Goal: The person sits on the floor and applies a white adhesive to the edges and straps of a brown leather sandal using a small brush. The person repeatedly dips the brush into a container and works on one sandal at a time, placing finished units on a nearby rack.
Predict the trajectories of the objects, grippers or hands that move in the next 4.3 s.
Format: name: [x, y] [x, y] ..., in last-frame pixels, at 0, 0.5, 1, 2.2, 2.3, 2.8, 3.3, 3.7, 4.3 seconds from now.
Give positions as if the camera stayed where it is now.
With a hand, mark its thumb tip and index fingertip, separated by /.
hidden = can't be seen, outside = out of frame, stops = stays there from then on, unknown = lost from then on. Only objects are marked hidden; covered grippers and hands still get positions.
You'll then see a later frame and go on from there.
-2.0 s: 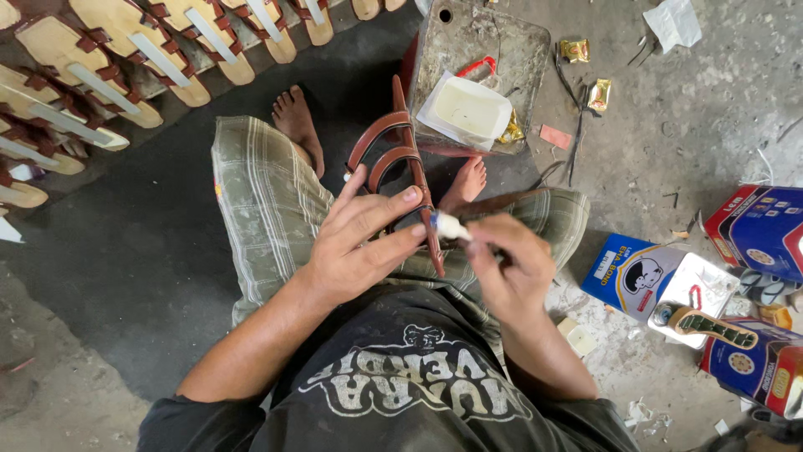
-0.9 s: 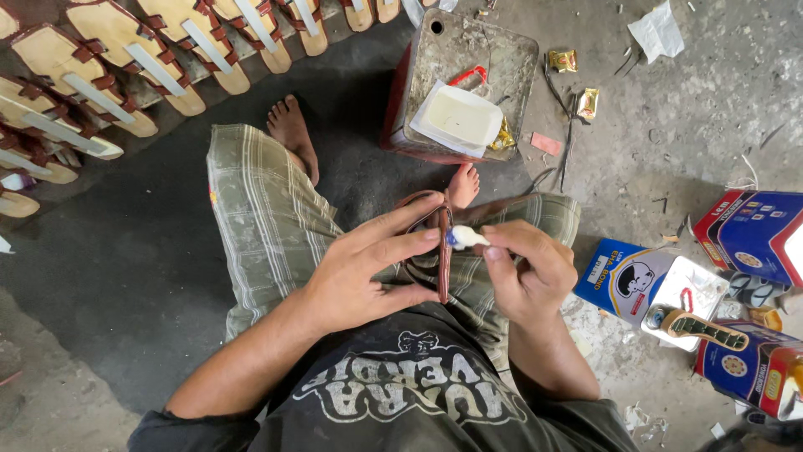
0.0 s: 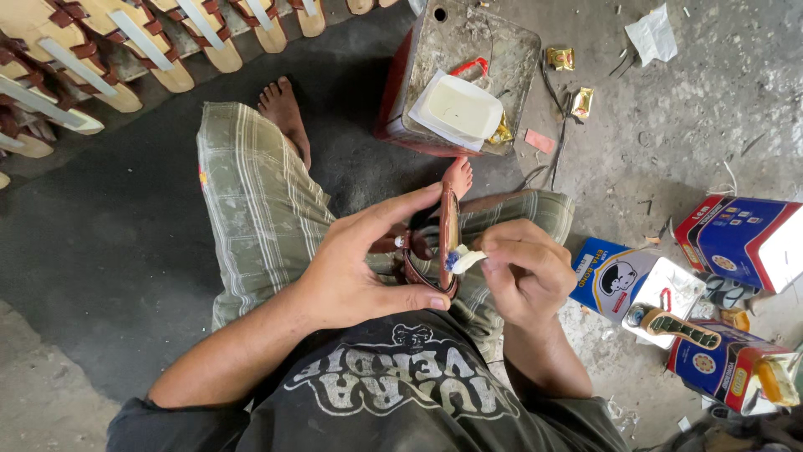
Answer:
brown leather strap sandal: [443, 249] [437, 257] [407, 230] [413, 240] [413, 234] [410, 230] [418, 259] [392, 220] [382, 210]
white and blue toothbrush: [487, 256] [489, 255] [490, 209] [469, 229] [471, 220] [475, 234] [482, 164] [506, 149] [507, 169]
left hand: [440, 305]/[436, 186] [433, 299]/[435, 169] [368, 176]/[391, 125] [386, 196]/[397, 127] [389, 198]/[394, 128] [386, 197]/[394, 126] [383, 189]/[420, 141] [353, 174]/[395, 170] [367, 196]/[349, 134]
right hand: [487, 252]/[495, 245] [489, 250]/[494, 246] [487, 220]/[487, 206] [470, 220]/[474, 215] [475, 216]/[478, 211] [475, 228]/[479, 222] [480, 184]/[482, 179] [493, 143]/[491, 135] [495, 170]/[493, 161]

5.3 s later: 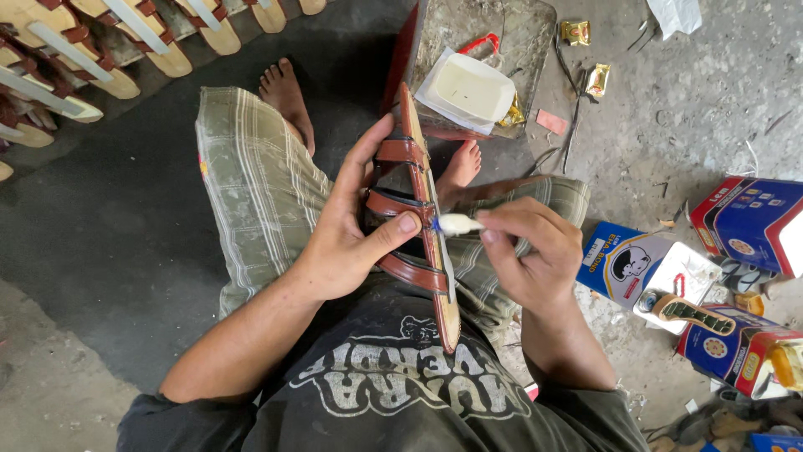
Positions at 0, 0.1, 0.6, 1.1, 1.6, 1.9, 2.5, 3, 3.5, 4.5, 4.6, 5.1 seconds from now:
brown leather strap sandal: [422, 216] [422, 217] [406, 180] [417, 123] [430, 152] [428, 145] [444, 176] [384, 141] [371, 146] [403, 138] [407, 139] [418, 149]
white and blue toothbrush: [484, 226] [483, 230] [508, 278] [502, 240] [486, 198] [480, 231] [506, 184] [470, 222] [504, 100] [473, 238] [474, 228] [481, 212]
left hand: [419, 220]/[387, 122] [421, 222]/[391, 123] [394, 197]/[340, 89] [389, 215]/[412, 145] [420, 237]/[435, 179] [420, 236]/[436, 180] [418, 254]/[443, 191] [357, 173]/[390, 145] [351, 172]/[384, 168] [404, 199]/[423, 187] [408, 202]/[424, 194] [415, 215]/[433, 204]
right hand: [486, 223]/[486, 216] [486, 224]/[487, 216] [486, 287]/[480, 251] [461, 253]/[455, 223] [491, 201]/[497, 198] [482, 225]/[489, 221] [512, 178]/[515, 173] [472, 212]/[473, 211] [490, 99]/[486, 93] [476, 232]/[478, 225] [479, 224]/[480, 217] [484, 212]/[486, 206]

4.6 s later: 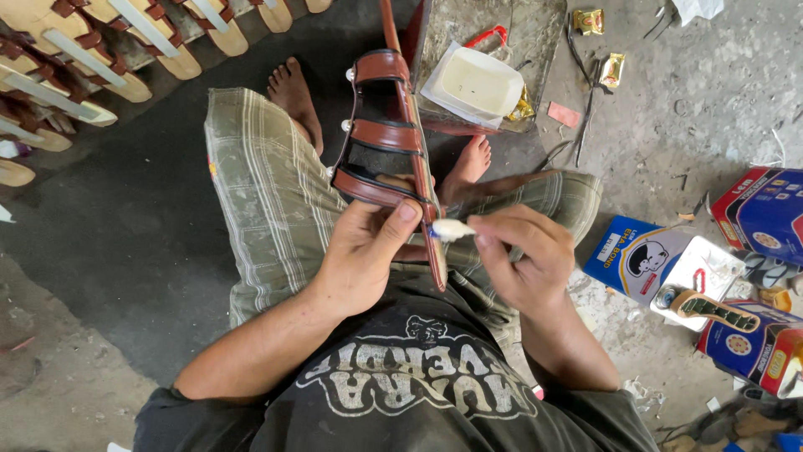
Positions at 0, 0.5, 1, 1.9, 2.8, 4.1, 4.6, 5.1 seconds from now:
brown leather strap sandal: [404, 143] [416, 153] [401, 144] [450, 163] [404, 170] [442, 207] [442, 232] [433, 238]
white and blue toothbrush: [477, 231] [483, 214] [477, 236] [534, 214] [526, 165] [496, 216] [499, 193] [505, 176]
left hand: [407, 207]/[424, 198] [415, 220]/[434, 207] [406, 206]/[428, 189] [435, 199]/[431, 162] [405, 203]/[385, 192] [438, 247]/[433, 180] [436, 245]/[445, 164] [433, 219]/[444, 147]
right hand: [482, 227]/[482, 219] [486, 214]/[487, 208] [481, 237]/[484, 232] [495, 196]/[513, 190] [511, 165]/[506, 155] [493, 217]/[495, 207] [499, 194]/[506, 187] [507, 176]/[514, 171]

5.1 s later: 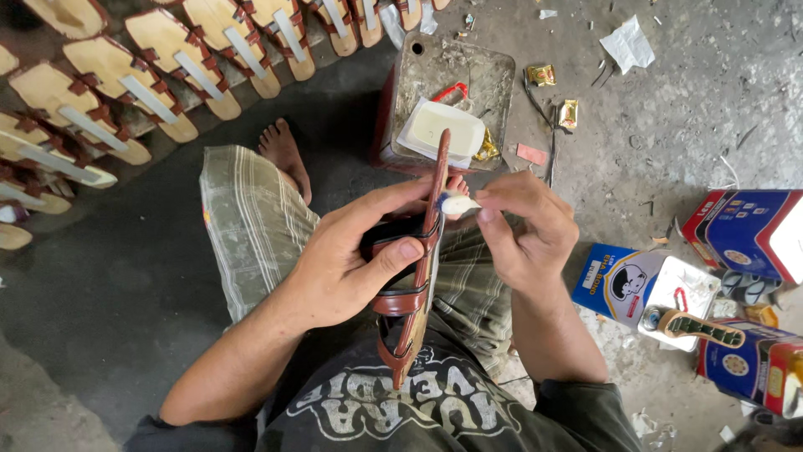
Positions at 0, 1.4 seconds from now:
white and blue toothbrush: [481, 205] [481, 223]
left hand: [417, 244]/[424, 180] [412, 229]/[416, 220]

